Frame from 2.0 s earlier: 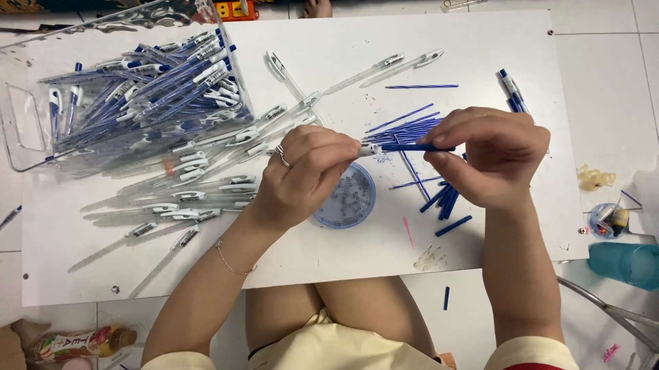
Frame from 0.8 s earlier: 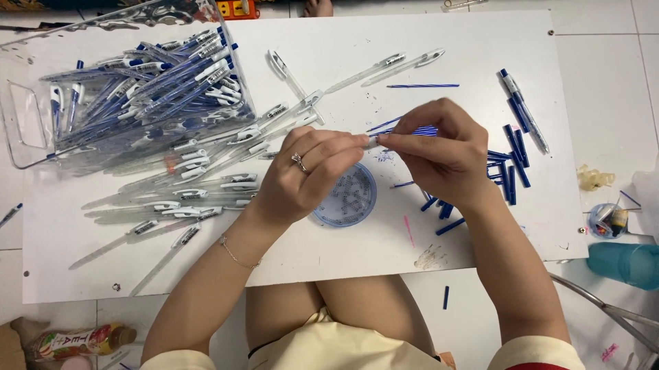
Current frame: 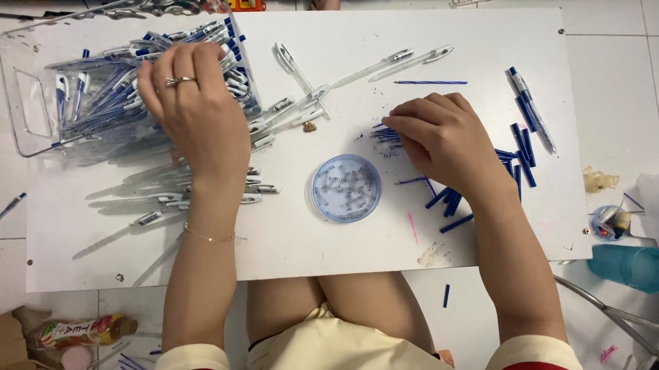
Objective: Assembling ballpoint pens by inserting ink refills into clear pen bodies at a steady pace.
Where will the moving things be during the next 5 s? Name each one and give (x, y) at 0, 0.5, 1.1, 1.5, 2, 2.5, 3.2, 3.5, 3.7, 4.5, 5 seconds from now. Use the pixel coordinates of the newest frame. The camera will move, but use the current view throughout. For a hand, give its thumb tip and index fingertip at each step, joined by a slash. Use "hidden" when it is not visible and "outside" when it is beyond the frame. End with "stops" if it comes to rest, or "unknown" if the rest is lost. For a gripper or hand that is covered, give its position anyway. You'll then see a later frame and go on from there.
clear pen with white clip: (191, 68) (331, 41) (331, 41) (331, 41) (331, 29) (337, 70) (345, 68) (196, 36) (110, 18) hidden hidden
thin blue ink refill: hidden hidden hidden hidden hidden hidden hidden hidden hidden (400, 110) (396, 124)
small metal spring: hidden hidden hidden hidden hidden hidden hidden hidden hidden (365, 109) (373, 123)
left hand: (219, 60)/(228, 51) (352, 171)/(349, 160) (351, 187)/(354, 181) (343, 111)/(344, 108) (320, 60)/(333, 49) (315, 74)/(327, 63) (326, 68)/(338, 60) (153, 16)/(183, 16) (85, 19)/(94, 24) (350, 110)/(365, 105) (361, 129)/(374, 128)
right hand: (404, 134)/(387, 123) (401, 138)/(396, 130) (412, 126)/(402, 122) (409, 116)/(405, 116) (407, 120)/(405, 120) (412, 118)/(410, 116) (413, 117)/(409, 116) (411, 118)/(401, 115) (411, 122)/(396, 113) (402, 110)/(391, 110) (402, 116)/(381, 121)

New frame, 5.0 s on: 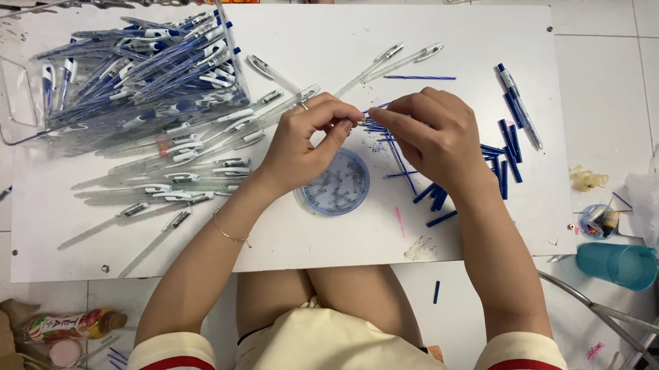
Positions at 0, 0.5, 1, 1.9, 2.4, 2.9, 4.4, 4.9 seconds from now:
clear pen barrel with white clip: (371, 68) (371, 68) (371, 68) (356, 82) (361, 81) (365, 81) (347, 103) (350, 105)
thin blue ink refill: (386, 116) (384, 117) (384, 109) (427, 82) (456, 65) (452, 68) (345, 103) (346, 105)
small metal spring: (362, 114) (362, 116) (358, 114) (400, 79) (425, 69) (424, 71) hidden hidden
left hand: (350, 120)/(364, 120) (354, 121)/(363, 116) (348, 118)/(354, 116) (331, 92)/(340, 91) (318, 90)/(333, 81) (323, 94)/(336, 85) (334, 109)/(338, 100) (334, 111)/(338, 104)
right hand: (392, 109)/(371, 113) (390, 111)/(368, 115) (391, 110)/(370, 112) (428, 80)/(425, 81) (449, 61)/(442, 65) (446, 62)/(440, 67) (507, 127)/(521, 124) (512, 141)/(506, 123)

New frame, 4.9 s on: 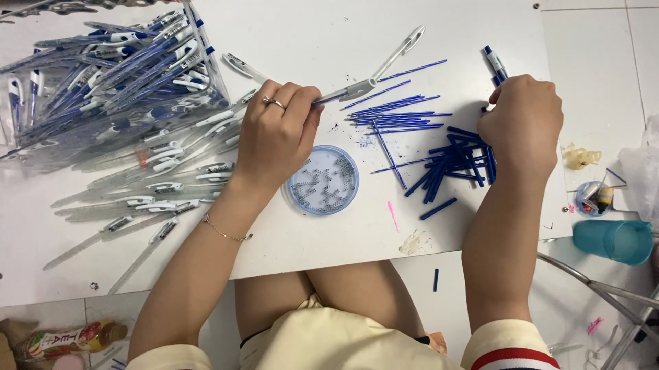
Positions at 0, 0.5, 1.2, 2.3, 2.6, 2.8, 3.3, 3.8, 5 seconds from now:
clear pen barrel with white clip: (332, 97) (335, 93) (337, 98) (339, 95) (338, 99) (332, 100) (330, 112) (331, 116) (288, 72)
blue plastic pen plunger: (486, 110) (478, 107) (475, 61) (422, 74) (418, 84) (407, 98) (359, 117) (358, 118) (323, 70)
left hand: (315, 104)/(319, 97) (319, 103)/(320, 96) (317, 100)/(318, 93) (317, 98)/(319, 86) (320, 97)/(319, 85) (310, 88)/(313, 81) (310, 93)/(316, 95) (317, 99)/(320, 98) (245, 62)/(235, 63)
right hand: (501, 124)/(494, 106) (478, 122)/(478, 103) (471, 68)/(477, 49) (428, 80)/(438, 62) (421, 91)/(426, 74) (407, 104)/(413, 93) (379, 123)/(381, 110) (377, 122)/(377, 113) (403, 87)/(405, 96)

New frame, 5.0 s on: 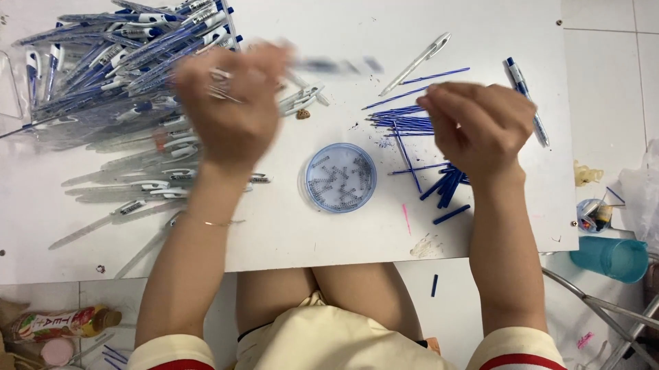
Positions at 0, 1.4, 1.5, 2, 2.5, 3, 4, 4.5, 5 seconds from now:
clear pen barrel with white clip: (416, 63) (416, 63) (416, 63) (416, 63) (416, 63) (416, 63) (419, 54) (415, 46) (404, 42)
thin blue ink refill: (395, 98) (407, 106) (418, 98) (435, 84) (401, 117) (382, 132) (421, 56) (424, 54) (427, 58)
small metal spring: hidden hidden hidden (347, 160) (355, 111) (359, 119) (396, 48) (392, 50) (393, 55)
left hand: (273, 51)/(263, 51) (330, 172)/(328, 170) (330, 173)/(327, 170) (338, 162)/(346, 157) (332, 108)/(354, 106) (336, 115)/(356, 111) (328, 92)/(336, 92) (333, 100)/(340, 100) (338, 104)/(342, 104)
right hand: (426, 90)/(427, 98) (419, 107)/(414, 105) (420, 99)/(417, 95) (451, 75)/(413, 76) (406, 114)/(384, 114) (380, 134)/(369, 133) (409, 54)/(406, 51) (407, 55)/(403, 52) (403, 62)/(398, 58)

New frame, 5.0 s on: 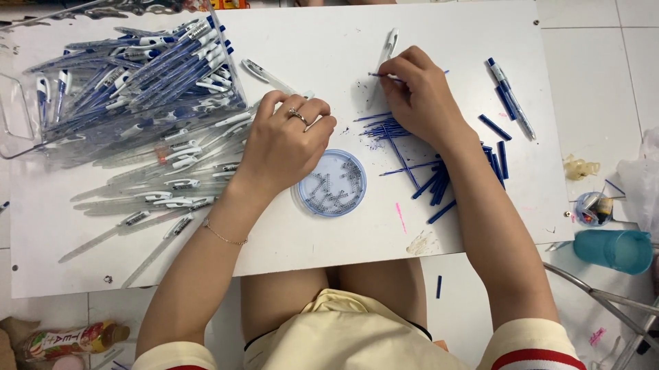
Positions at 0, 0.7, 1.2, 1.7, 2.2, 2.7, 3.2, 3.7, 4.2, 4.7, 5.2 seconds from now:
clear pen barrel with white clip: (383, 62) (373, 71) (336, 91) (338, 87) (331, 97) (329, 101) (343, 105) (330, 91) (332, 98) (316, 87) (323, 96)
thin blue ink refill: (408, 74) (393, 85) (369, 122) (424, 71) (425, 72) (404, 88) (343, 105) (326, 92) (331, 98) (317, 87) (326, 95)
blue plastic pen plunger: (495, 127) (495, 127) (495, 127) (495, 127) (495, 127) (495, 127) (495, 127) (492, 120) (499, 64) (389, 82) (376, 95)
small metal spring: (376, 74) (357, 74) (371, 74) (388, 73) (391, 75) hidden hidden hidden hidden hidden hidden
left hand: (325, 122)/(329, 122) (346, 127)/(348, 109) (337, 111)/(327, 82) (319, 99)/(336, 86) (316, 105)/(335, 92) (311, 106)/(333, 96) (323, 110)/(345, 95) (311, 108)/(331, 81) (314, 104)/(330, 91) (296, 84)/(313, 81) (305, 89)/(326, 89)
right hand: (386, 80)/(381, 76) (374, 85)/(362, 75) (351, 117)/(339, 104) (412, 65)/(393, 64) (417, 65)/(400, 66) (402, 83)/(394, 93) (384, 103)/(368, 87) (501, 128)/(500, 114) (507, 79)/(510, 72) (411, 83)/(402, 80) (409, 92)/(389, 88)

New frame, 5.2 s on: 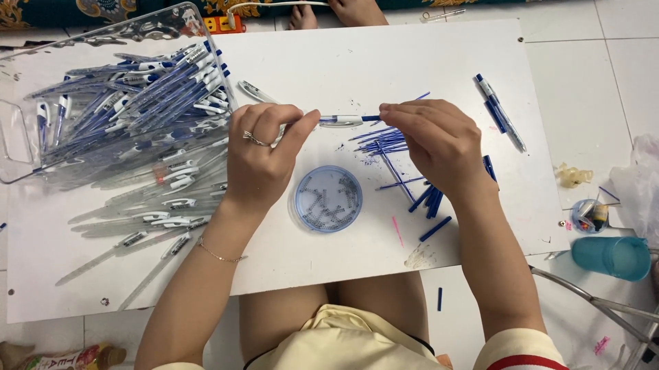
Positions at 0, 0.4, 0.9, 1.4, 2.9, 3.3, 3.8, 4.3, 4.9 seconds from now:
clear pen barrel with white clip: (317, 121) (324, 132) (324, 135) (155, 86) hidden hidden hidden hidden hidden
blue plastic pen plunger: (369, 118) (355, 132) (349, 138) hidden hidden hidden hidden hidden hidden
thin blue ink refill: hidden hidden hidden hidden (404, 118) (380, 141) (375, 160) (372, 162) (365, 160)
small metal spring: hidden hidden hidden hidden hidden (341, 180) (336, 173) (339, 167) (335, 162)
left hand: (301, 114)/(321, 113) (312, 123)/(325, 130) (317, 124)/(327, 132) (146, 94)/(147, 85) (339, 189)/(336, 185) (342, 186)/(340, 178) (343, 184)/(330, 170) (342, 179)/(335, 161) (336, 168)/(332, 132)
right hand: (400, 114)/(381, 111) (378, 130)/(366, 113) (370, 139)/(365, 121) (380, 130)/(373, 118) (399, 117)/(390, 114) (378, 140)/(368, 141) (373, 163)/(363, 166) (369, 163)/(351, 164) (363, 162)/(339, 163)

